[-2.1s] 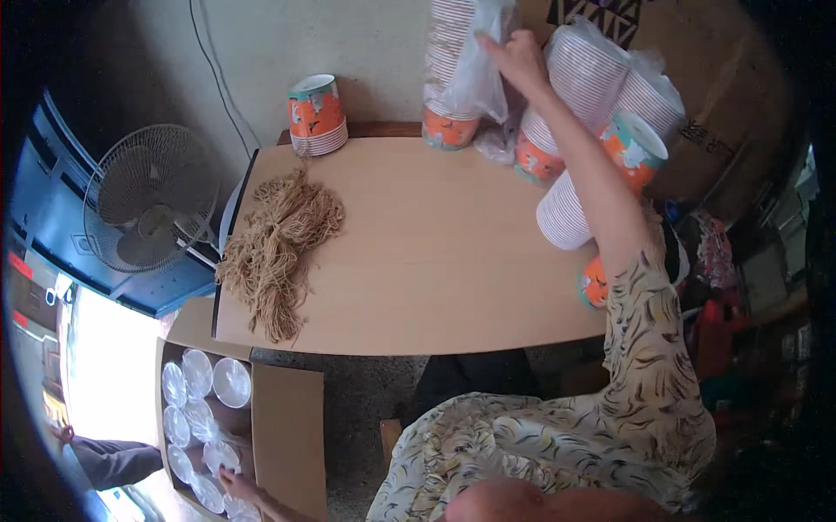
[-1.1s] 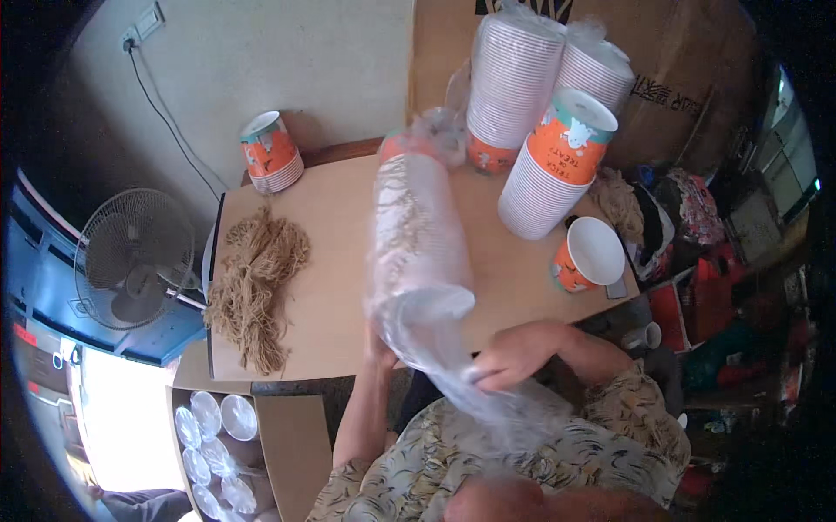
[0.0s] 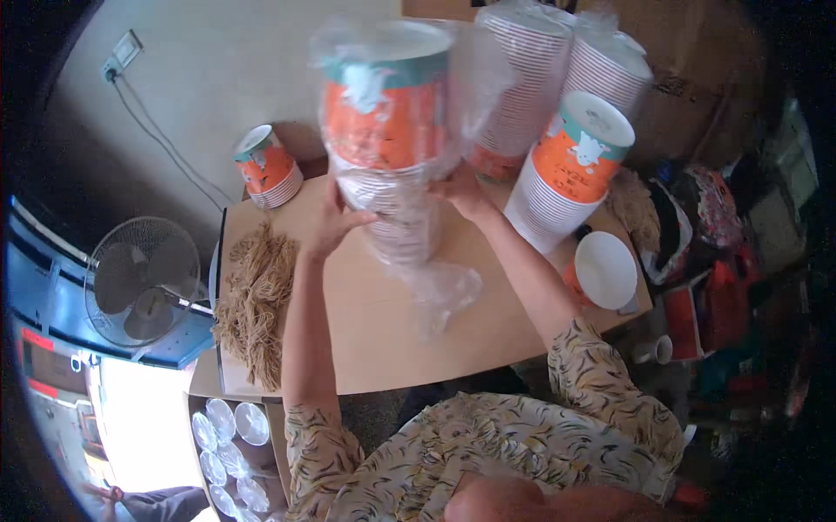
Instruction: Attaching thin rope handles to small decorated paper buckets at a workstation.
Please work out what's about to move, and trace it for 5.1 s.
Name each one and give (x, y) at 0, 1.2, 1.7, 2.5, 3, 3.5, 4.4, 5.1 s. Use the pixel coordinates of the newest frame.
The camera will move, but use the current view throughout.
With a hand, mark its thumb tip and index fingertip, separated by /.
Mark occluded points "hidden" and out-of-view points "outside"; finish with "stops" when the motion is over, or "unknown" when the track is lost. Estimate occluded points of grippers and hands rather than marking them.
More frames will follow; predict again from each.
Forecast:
tall stack of nested orange paper buckets with rope handles: (389, 150) (393, 188) (393, 188) (393, 188) (390, 187) (342, 182) (422, 213) (422, 211)
clear plastic sleeve: (408, 176) (412, 133) (371, 143) (410, 109) (441, 83) (432, 141) (460, 144) (460, 144)
left hand: (380, 219)/(350, 156) outside (425, 24)/outside unknown
right hand: (423, 185)/(428, 135) outside unknown

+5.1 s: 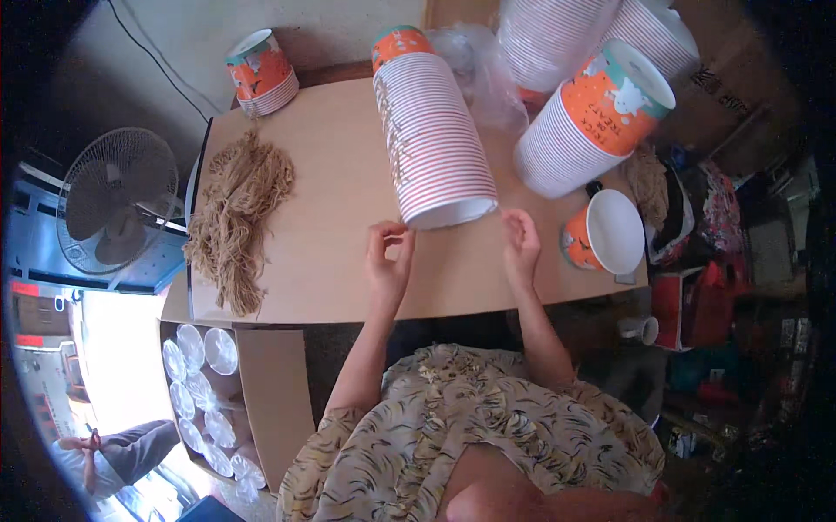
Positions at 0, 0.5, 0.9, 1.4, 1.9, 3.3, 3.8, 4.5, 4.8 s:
orange trick-or-treat paper bucket: hidden (451, 204) (456, 200) (476, 218) (432, 283) (356, 220) (342, 225) (342, 216) (347, 200)
left hand: (411, 233)/(400, 229) (412, 215)/(404, 217) (416, 215)/(408, 215) (453, 260)/(422, 231) (383, 278)/(397, 260) (326, 248)/(318, 247) (297, 233)/(297, 228) (309, 227)/(307, 211) (327, 239)/(333, 237)
right hand: (503, 222)/(507, 213) (488, 198)/(500, 198) (495, 195)/(504, 198) (517, 228)/(521, 229) (489, 285)/(495, 270) (363, 234)/(347, 159) (359, 245)/(328, 172) (359, 223)/(332, 157) (350, 198)/(340, 147)

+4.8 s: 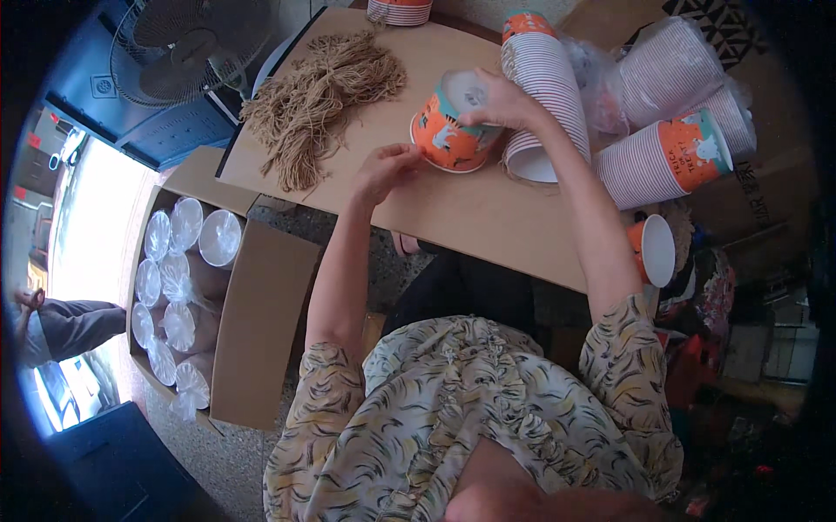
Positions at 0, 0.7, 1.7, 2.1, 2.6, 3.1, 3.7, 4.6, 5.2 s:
tall stack of nested orange paper buckets with rope handles: (543, 91) (543, 91) (543, 91) (543, 91) (543, 91) (543, 91) (559, 106) (550, 134) (550, 134)
orange trick-or-treat paper bucket: hidden hidden hidden hidden hidden hidden (543, 161) (551, 222) (592, 197)
left hand: (418, 149)/(421, 151) (426, 167)/(419, 168) (425, 181)/(418, 170) (428, 175)/(428, 167) (432, 175)/(430, 166) (461, 182)/(463, 172) (511, 149)/(505, 146) (492, 200)/(515, 211) (577, 243)/(546, 95)
right hand: (466, 120)/(468, 76) (450, 133)/(464, 76) (443, 140)/(464, 80) (439, 139)/(460, 80) (436, 138)/(458, 82) (455, 132)/(479, 85) (573, 165)/(582, 166) (582, 253)/(584, 251) (610, 219)/(631, 96)

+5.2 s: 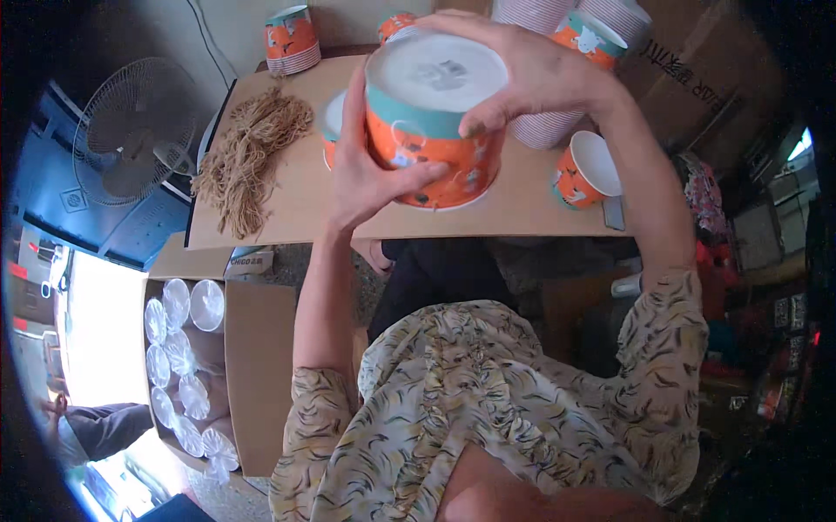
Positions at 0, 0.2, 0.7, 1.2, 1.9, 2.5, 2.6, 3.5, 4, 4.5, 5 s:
orange trick-or-treat paper bucket: (436, 120) (415, 99) (413, 69) (407, 66) (357, 61) (352, 91) (349, 96) (354, 117) (356, 131) stops
left hand: (441, 164)/(367, 68) (431, 148)/(352, 40) (368, 130)/(393, 126) (387, 127)/(391, 146) (293, 127)/(284, 117) (311, 152)/(307, 151) (309, 158)/(309, 158) (317, 181)/(321, 170) (337, 189)/(333, 180) (336, 189)/(330, 183) (327, 181)/(321, 171)
right hand: (456, 127)/(429, 25) (434, 97)/outside (420, 11)/outside (399, 38)/outside (351, 18)/(355, 1) (359, 81)/(352, 45) (354, 86)/(346, 41) (359, 117)/(341, 76) (365, 135)/(331, 91) (363, 144)/(338, 95) (358, 145)/(336, 96)

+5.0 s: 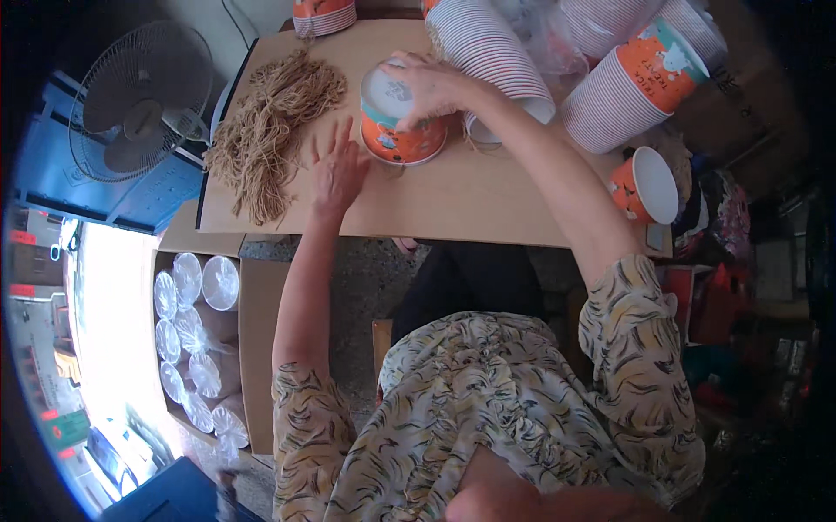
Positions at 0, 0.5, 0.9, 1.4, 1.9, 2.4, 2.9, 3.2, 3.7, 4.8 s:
tall stack of nested orange paper buckets with rope handles: (489, 63) (489, 63) (489, 63) (489, 63) (501, 63) (535, 62) (539, 101) stops
orange trick-or-treat paper bucket: hidden hidden hidden hidden (517, 126) (526, 116) (541, 145) (543, 161) (558, 144) (518, 61)
left hand: (364, 160)/(358, 148) (360, 124)/(355, 123) (363, 116)/(363, 104) (437, 160)/(441, 146) (483, 123)/(473, 122) (493, 107)/(481, 104) (517, 165)/(499, 133) (502, 194)/(495, 139) (510, 170)/(523, 116) (356, 107)/(447, 95)
right hand: (407, 127)/(383, 66) (405, 135)/(389, 69) (408, 135)/(394, 71) (551, 114)/(562, 105) (552, 119)/(558, 118) (561, 117)/(569, 121) (582, 155)/(592, 162) (599, 209)/(596, 156) (568, 141)/(557, 63) outside

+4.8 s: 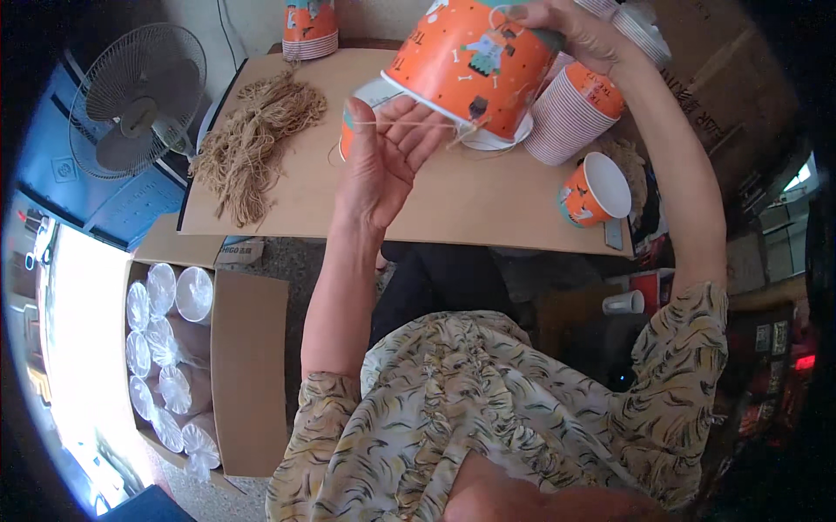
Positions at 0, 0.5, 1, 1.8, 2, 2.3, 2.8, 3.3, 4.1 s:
orange trick-or-treat paper bucket: (473, 65) (426, 69) (436, 91) (417, 46) (416, 46) (414, 52) (419, 56) (432, 58) (399, 82)
left hand: (346, 100)/(417, 98) (303, 86)/(334, 85) (361, 77)/(369, 74) (358, 120)/(359, 102) (397, 131)/(399, 112) (407, 132)/(412, 133) (409, 134)/(414, 141) (345, 111)/(337, 106) (323, 100)/(325, 93)
right hand: (513, 12)/(484, 13) (536, 90)/outside (483, 89)/(446, 17) (453, 42)/outside (447, 52)/outside (442, 57)/outside (446, 68)/outside (466, 47)/(465, 1) (427, 75)/(410, 26)

